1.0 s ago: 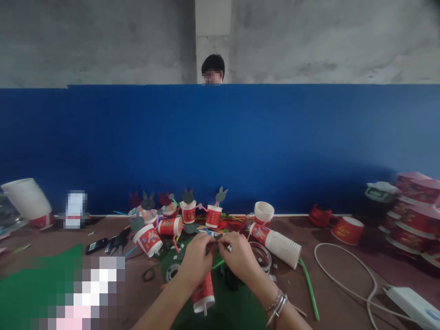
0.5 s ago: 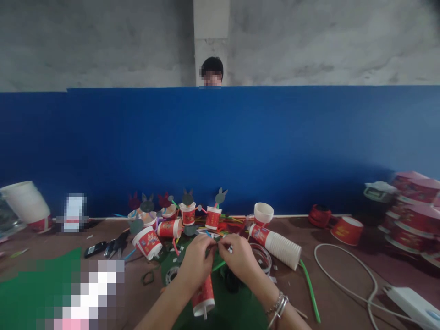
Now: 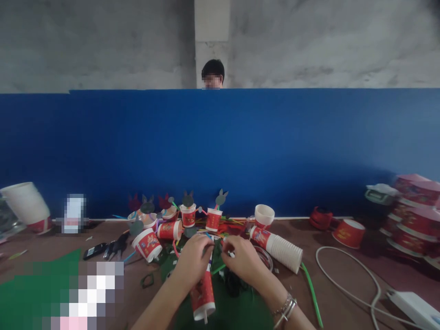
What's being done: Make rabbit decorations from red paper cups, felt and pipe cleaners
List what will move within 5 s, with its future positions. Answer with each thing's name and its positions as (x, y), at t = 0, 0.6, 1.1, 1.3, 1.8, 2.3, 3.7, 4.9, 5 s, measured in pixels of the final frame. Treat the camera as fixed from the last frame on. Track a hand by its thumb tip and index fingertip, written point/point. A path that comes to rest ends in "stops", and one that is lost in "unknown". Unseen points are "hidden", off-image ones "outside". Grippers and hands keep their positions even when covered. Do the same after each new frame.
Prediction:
white marker with blue cap: hidden hidden (209, 247) (209, 247) (209, 247) (209, 247) (224, 235) (233, 238) (232, 240)
small dark felt ear piece: (214, 242) (214, 239) (200, 235) (198, 236) (203, 250) (203, 249) hidden hidden hidden
left hand: (212, 247)/(216, 249) (213, 241)/(215, 243) (199, 235)/(199, 239) (196, 238)/(196, 242) (202, 249)/(203, 251) (199, 250)/(202, 252) (198, 247)/(199, 249) (203, 256)/(206, 257) (203, 256)/(206, 256)
right hand: (227, 253)/(224, 255) (219, 245)/(217, 248) (225, 234)/(225, 243) (224, 236)/(223, 243) (225, 241)/(221, 245) (217, 245)/(210, 244) (226, 225)/(226, 231) (223, 236)/(227, 248) (223, 239)/(228, 251)

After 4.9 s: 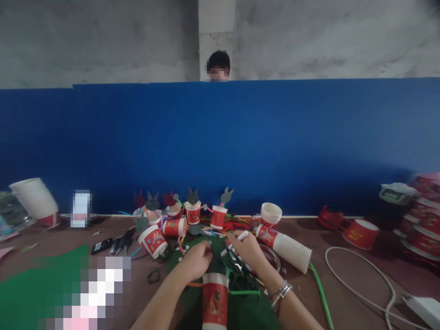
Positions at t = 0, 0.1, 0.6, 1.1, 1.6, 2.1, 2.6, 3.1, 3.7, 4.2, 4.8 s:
white marker with blue cap: (240, 237) (239, 239) (233, 244) (232, 239) (225, 240) (219, 247) (234, 220) (236, 221) (229, 227) (217, 227) (216, 249)
left hand: (208, 254)/(212, 255) (209, 254)/(212, 254) (211, 253)/(214, 253) (210, 248)/(212, 250) (211, 256)/(213, 259) (209, 254)/(211, 258) (217, 240)/(214, 246) (220, 243)/(216, 248) (227, 258)/(224, 260) (212, 256)/(216, 257) (203, 232)/(204, 235)
right hand: (229, 234)/(233, 247) (229, 237)/(234, 249) (224, 248)/(227, 255) (224, 241)/(230, 252) (229, 245)/(224, 245) (227, 253)/(221, 253) (230, 226)/(227, 232) (233, 225)/(229, 229) (222, 235)/(216, 232) (229, 228)/(223, 228) (235, 240)/(233, 236)

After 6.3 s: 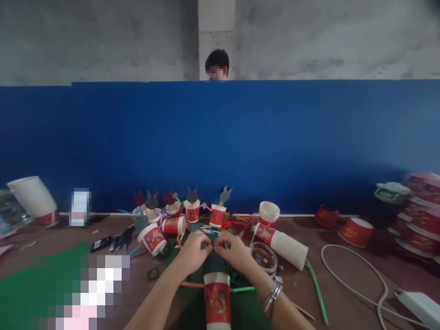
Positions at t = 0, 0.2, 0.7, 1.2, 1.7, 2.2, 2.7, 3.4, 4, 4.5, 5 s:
red paper cup rabbit with orange and green arms: (217, 300) (217, 300) (221, 301) (224, 301) (222, 302) (222, 301) (223, 301) (224, 287) (225, 287) (215, 288) (202, 273)
small dark felt ear piece: (212, 246) (218, 244) (223, 249) (224, 251) (224, 251) (224, 251) (224, 250) (225, 238) (225, 241) hidden hidden
left hand: (210, 246)/(211, 248) (209, 250)/(208, 246) (216, 261)/(214, 262) (216, 265)/(218, 267) (218, 263)/(217, 265) (220, 262)/(216, 264) (220, 259)/(217, 262) (221, 246)/(213, 249) (217, 241)/(210, 249) (211, 248)/(203, 253) (198, 240)/(196, 233)
right hand: (217, 247)/(214, 249) (220, 245)/(219, 247) (223, 244)/(224, 248) (223, 247)/(224, 251) (223, 249)/(223, 252) (223, 251)/(224, 252) (223, 253)/(221, 241) (226, 240)/(223, 238) (226, 246)/(227, 251) (234, 234)/(229, 237) (238, 250)/(235, 256)

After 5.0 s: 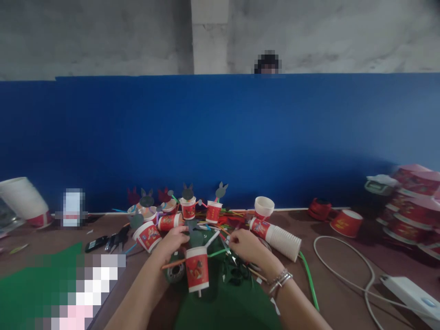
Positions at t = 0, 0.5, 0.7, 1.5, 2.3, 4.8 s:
red paper cup rabbit with orange and green arms: (197, 269) (190, 254) (190, 255) (190, 259) (202, 275) (205, 279)
second small dark felt ear piece: hidden hidden hidden (204, 280) (223, 235) (210, 231)
left hand: (194, 237)/(193, 229) (181, 228)/(181, 221) (183, 228)/(181, 220) (185, 229)/(183, 222) (196, 238)/(193, 225) (214, 232)/(208, 237)
right hand: (234, 245)/(230, 250) (207, 290)/(203, 278) (213, 284)/(208, 279) (209, 282)/(206, 280) (225, 244)/(219, 241) (252, 249)/(249, 247)

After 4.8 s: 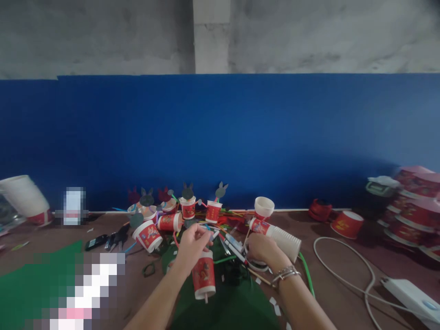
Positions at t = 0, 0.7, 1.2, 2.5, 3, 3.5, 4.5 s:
thin white tape roll: (254, 249) (227, 228) (220, 228) (218, 230) (219, 228) (231, 235) (257, 250)
left hand: (213, 232)/(207, 237) (223, 251)/(228, 238) (217, 240)/(213, 245) (213, 238)/(213, 245) (212, 234)/(208, 241) (208, 226)/(199, 235) (205, 223)/(202, 230)
right hand: (251, 249)/(249, 248) (226, 234)/(220, 232) (224, 238)/(217, 236) (219, 237)/(222, 249) (221, 232)/(219, 242) unknown

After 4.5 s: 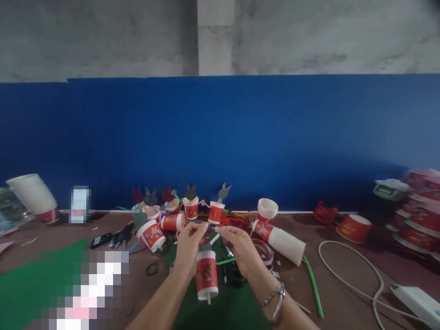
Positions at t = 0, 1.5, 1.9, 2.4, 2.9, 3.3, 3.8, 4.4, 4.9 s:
second small dark felt ear piece: (209, 226) (217, 233) (215, 231) (215, 231) (216, 232) (216, 232) (210, 229) (210, 231) (214, 235)
left hand: (208, 223)/(205, 231) (217, 230)/(214, 237) (214, 230)/(214, 235) (212, 230)/(213, 233) (213, 233)/(214, 236) (214, 232)/(214, 237) (211, 229)/(209, 234) (210, 233)/(209, 236) (210, 236)/(209, 235)
right hand: (218, 229)/(219, 234) (219, 231)/(220, 237) (220, 228)/(218, 236) (220, 233)/(218, 235) (220, 233)/(216, 238) (222, 234)/(217, 240) (228, 235)/(226, 240) (232, 237)/(230, 241) (220, 237)/(218, 238)

